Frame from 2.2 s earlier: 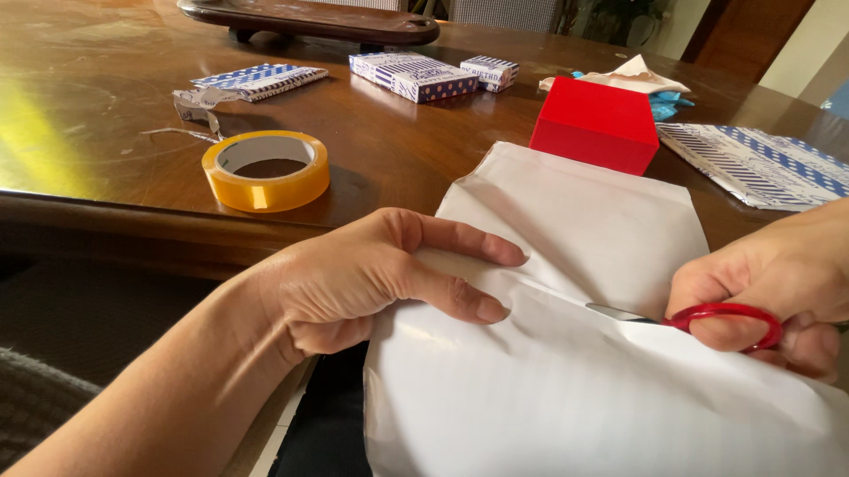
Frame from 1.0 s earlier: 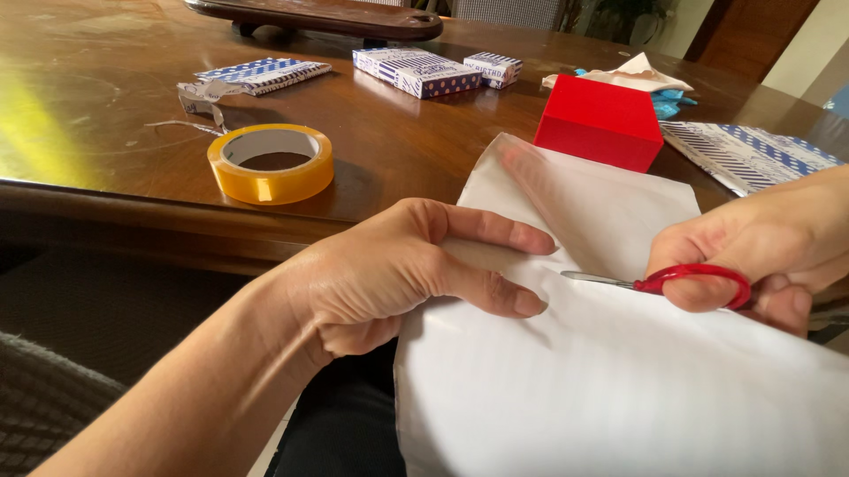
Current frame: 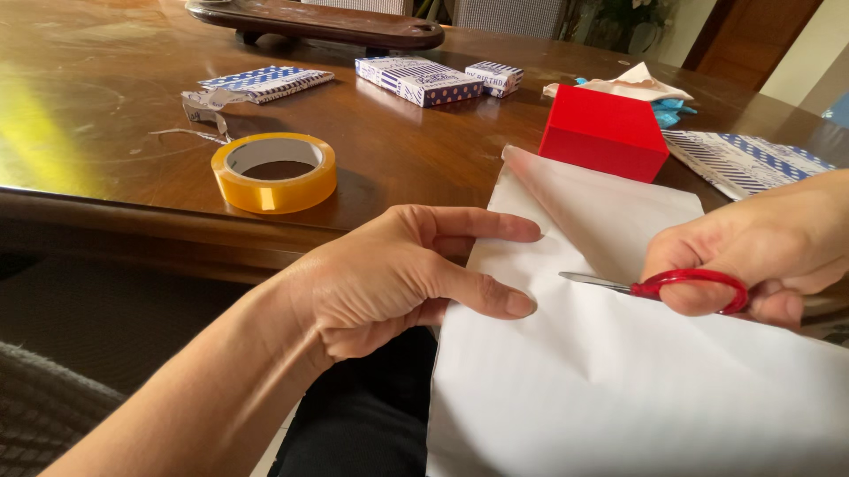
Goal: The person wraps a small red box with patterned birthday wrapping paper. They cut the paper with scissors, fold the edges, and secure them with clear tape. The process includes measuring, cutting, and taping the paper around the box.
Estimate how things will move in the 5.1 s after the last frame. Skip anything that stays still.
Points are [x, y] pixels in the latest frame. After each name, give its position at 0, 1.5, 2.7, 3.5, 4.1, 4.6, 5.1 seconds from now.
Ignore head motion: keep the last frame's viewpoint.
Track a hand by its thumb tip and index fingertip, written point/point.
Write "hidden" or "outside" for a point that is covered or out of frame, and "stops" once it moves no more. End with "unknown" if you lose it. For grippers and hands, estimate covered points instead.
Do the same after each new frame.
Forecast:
red-handled scissors: [642, 289] [594, 255] [587, 204] [670, 98] [740, 66] [657, 80] [692, 100]
birthday wrapping paper sheet: [604, 219] [583, 200] [605, 301] stops
birthday wrapping paper offcut: [624, 384] [649, 361] [518, 346] [551, 148] [545, 143] [511, 140] [565, 111]
left hand: [511, 309]/[535, 240] [546, 303]/[567, 230] [452, 232]/[424, 155] [467, 132]/[461, 134] [429, 100]/[443, 115] [490, 134]/[487, 120] [531, 97]/[496, 92]
right hand: [665, 298]/[679, 318] [633, 241]/[660, 258] [598, 250]/[566, 224] [664, 119]/[655, 95] [744, 30]/[661, 61] [620, 84]/[593, 79] [632, 124]/[621, 95]

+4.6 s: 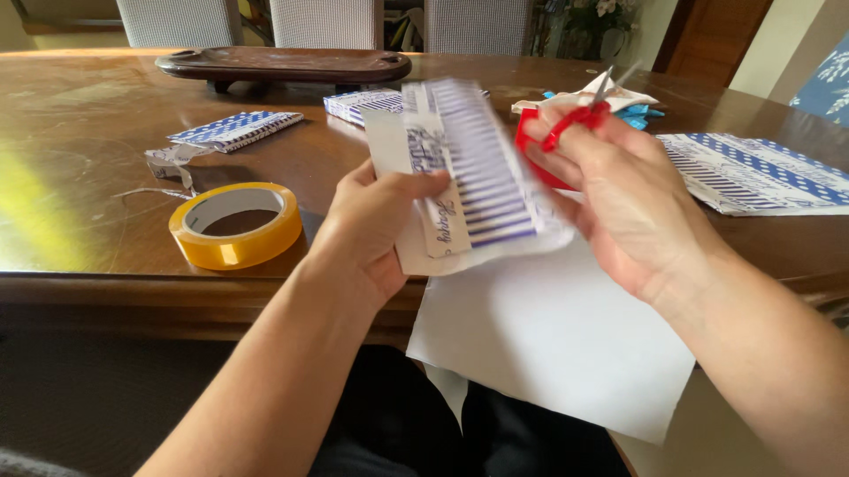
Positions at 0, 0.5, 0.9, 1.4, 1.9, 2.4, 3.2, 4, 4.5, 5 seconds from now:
red-handled scissors: [592, 113] [632, 127] [596, 158] [699, 113] outside outside [715, 172] hidden hidden hidden
birthday wrapping paper sheet: [557, 331] [557, 331] [557, 331] [557, 331] [557, 331] [557, 331] [567, 291] [602, 125] [512, 186] [510, 193]
birthday wrapping paper offcut: [464, 179] [517, 147] [483, 87] [538, 89] [654, 75] [773, 171] [780, 177] stops
left hand: [445, 174]/[444, 159] [477, 138]/[449, 133] [394, 22]/[431, 15] [478, 57]/[497, 58] [513, 78]/[502, 80] [504, 188]/[509, 186] [475, 296]/[502, 255] [537, 64]/[553, 45] [481, 105]/[451, 75] [464, 129]/[451, 143]
right hand: [558, 119]/[535, 115] [576, 154]/[565, 126] [579, 152]/[538, 166] [663, 116]/[634, 112] [793, 105]/[804, 86] [846, 159]/[838, 165] [707, 189]/[740, 182] [622, 147]/[616, 152] [592, 126]/[576, 144] [535, 134]/[527, 141]

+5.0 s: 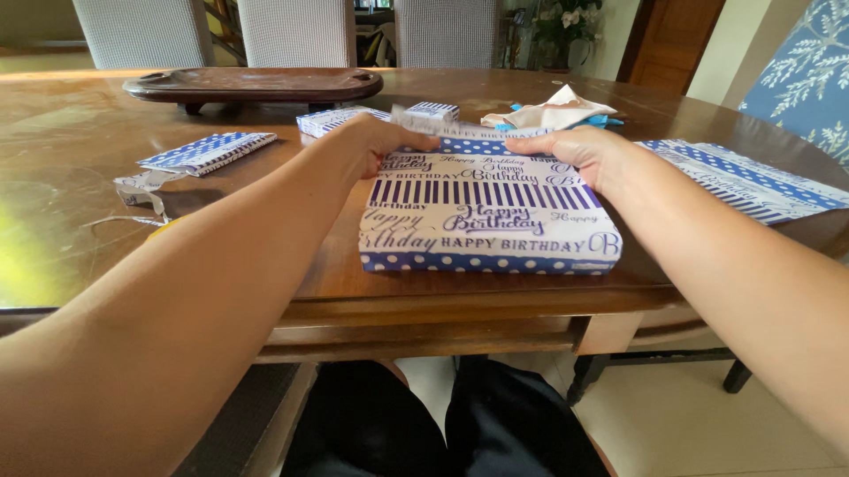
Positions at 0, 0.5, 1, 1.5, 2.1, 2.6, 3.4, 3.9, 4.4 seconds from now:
small red box: hidden hidden [471, 170] [440, 211] [451, 208] [446, 189] stops
birthday wrapping paper sheet: [488, 205] [471, 164] [465, 204] [504, 274] [462, 267] [465, 240] [465, 238] [463, 237] [479, 242]
left hand: [440, 144]/[428, 157] [415, 80]/[409, 94] [406, 205]/[412, 164] [437, 301]/[446, 285] [419, 269]/[420, 258] [410, 226]/[416, 215] [384, 233]/[380, 200] [371, 198]/[369, 187] [447, 268]/[469, 230]
right hand: [510, 146]/[503, 153] [514, 81]/[503, 87] [597, 162]/[581, 133] [495, 247]/[490, 239] [471, 239]/[480, 229] [504, 238]/[502, 203] [499, 234]/[502, 228] [499, 232]/[498, 222] [500, 232]/[496, 219]

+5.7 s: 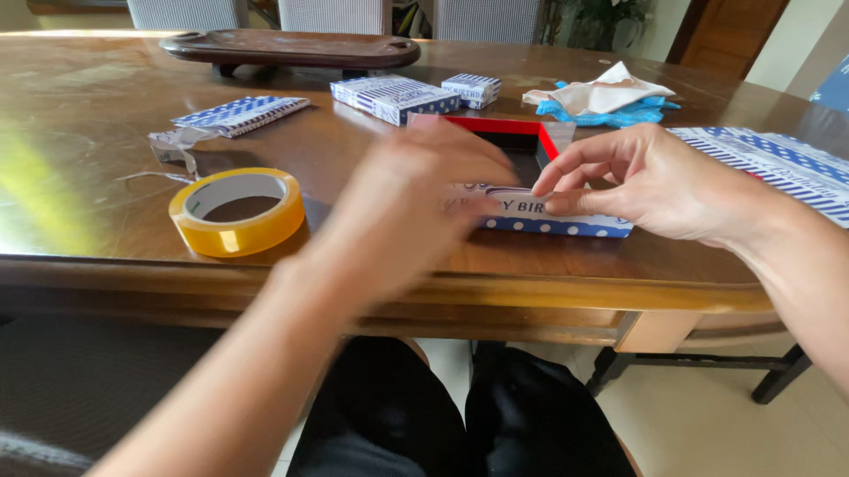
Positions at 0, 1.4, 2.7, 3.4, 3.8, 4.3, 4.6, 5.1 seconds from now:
birthday wrapping paper sheet: [520, 212] [522, 209] [502, 202] [504, 197] [505, 206] [512, 206] stops
left hand: [476, 195]/[485, 172] [510, 192]/[514, 186] [463, 188]/[468, 179] [428, 202]/[421, 182] [451, 210]/[439, 201] [476, 215]/[460, 206] [499, 212]/[484, 207] [500, 208]/[479, 205]
right hand: [556, 207]/[536, 195] [562, 207]/[563, 187] [543, 201]/[546, 193] [582, 211]/[580, 184] [573, 217]/[574, 218] [558, 218]/[564, 220] [546, 215]/[554, 215] [540, 209]/[547, 216]

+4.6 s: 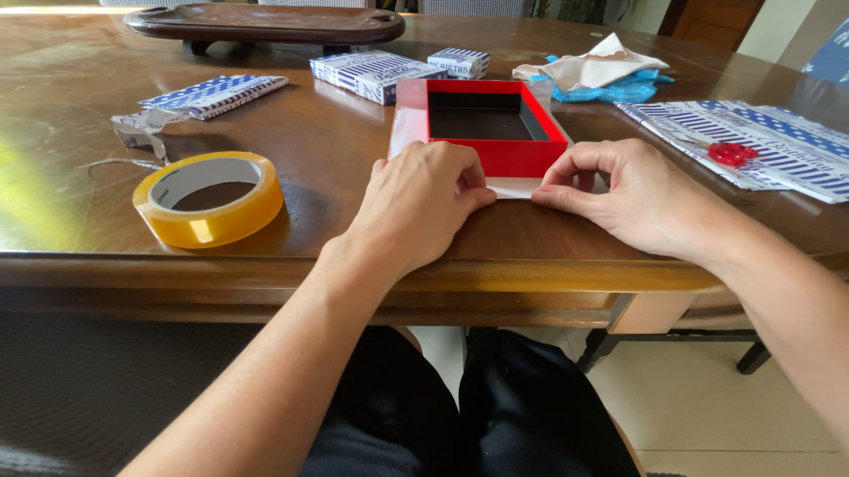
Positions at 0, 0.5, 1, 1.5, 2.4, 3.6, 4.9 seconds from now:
birthday wrapping paper sheet: [511, 188] [507, 187] [518, 189] [520, 183] [524, 183] [497, 181] [446, 182]
left hand: [488, 195]/[473, 190] [489, 191]/[468, 189] [489, 195]/[460, 175] [488, 191]/[467, 181] [488, 194]/[464, 177] [484, 196]/[466, 180] [398, 189]/[378, 183]
right hand: [537, 197]/[545, 197] [531, 192]/[538, 199] [575, 184]/[576, 189] [582, 190]/[584, 191] [612, 197]/[581, 184] [543, 194]/[515, 185] [523, 208]/[477, 196]

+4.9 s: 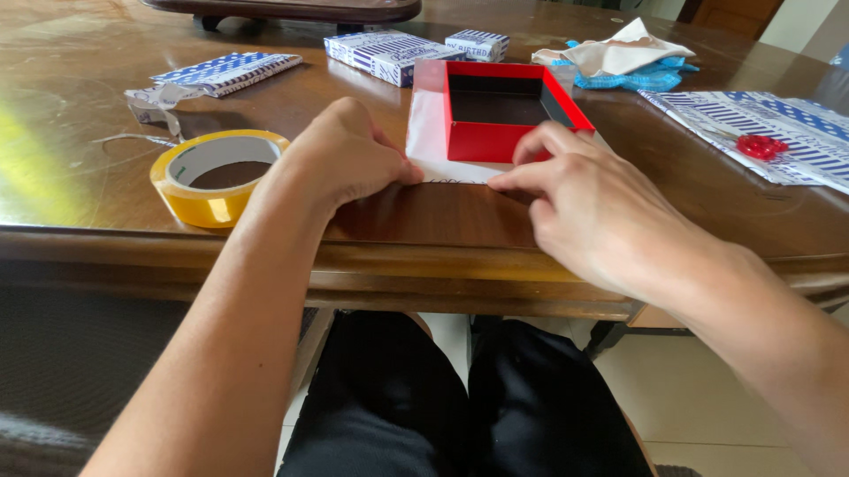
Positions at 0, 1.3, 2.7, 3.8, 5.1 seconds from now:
birthday wrapping paper sheet: [464, 170] [468, 163] [509, 176] [510, 167] [518, 174]
left hand: [414, 176]/[394, 169] [497, 210]/[460, 170] [517, 225]/[433, 170] [522, 222]/[431, 188] [517, 211]/[466, 167]
right hand: [545, 198]/[496, 185] [511, 190]/[504, 186] [593, 197]/[588, 189] [628, 195]/[613, 196] [595, 159]/[609, 144]

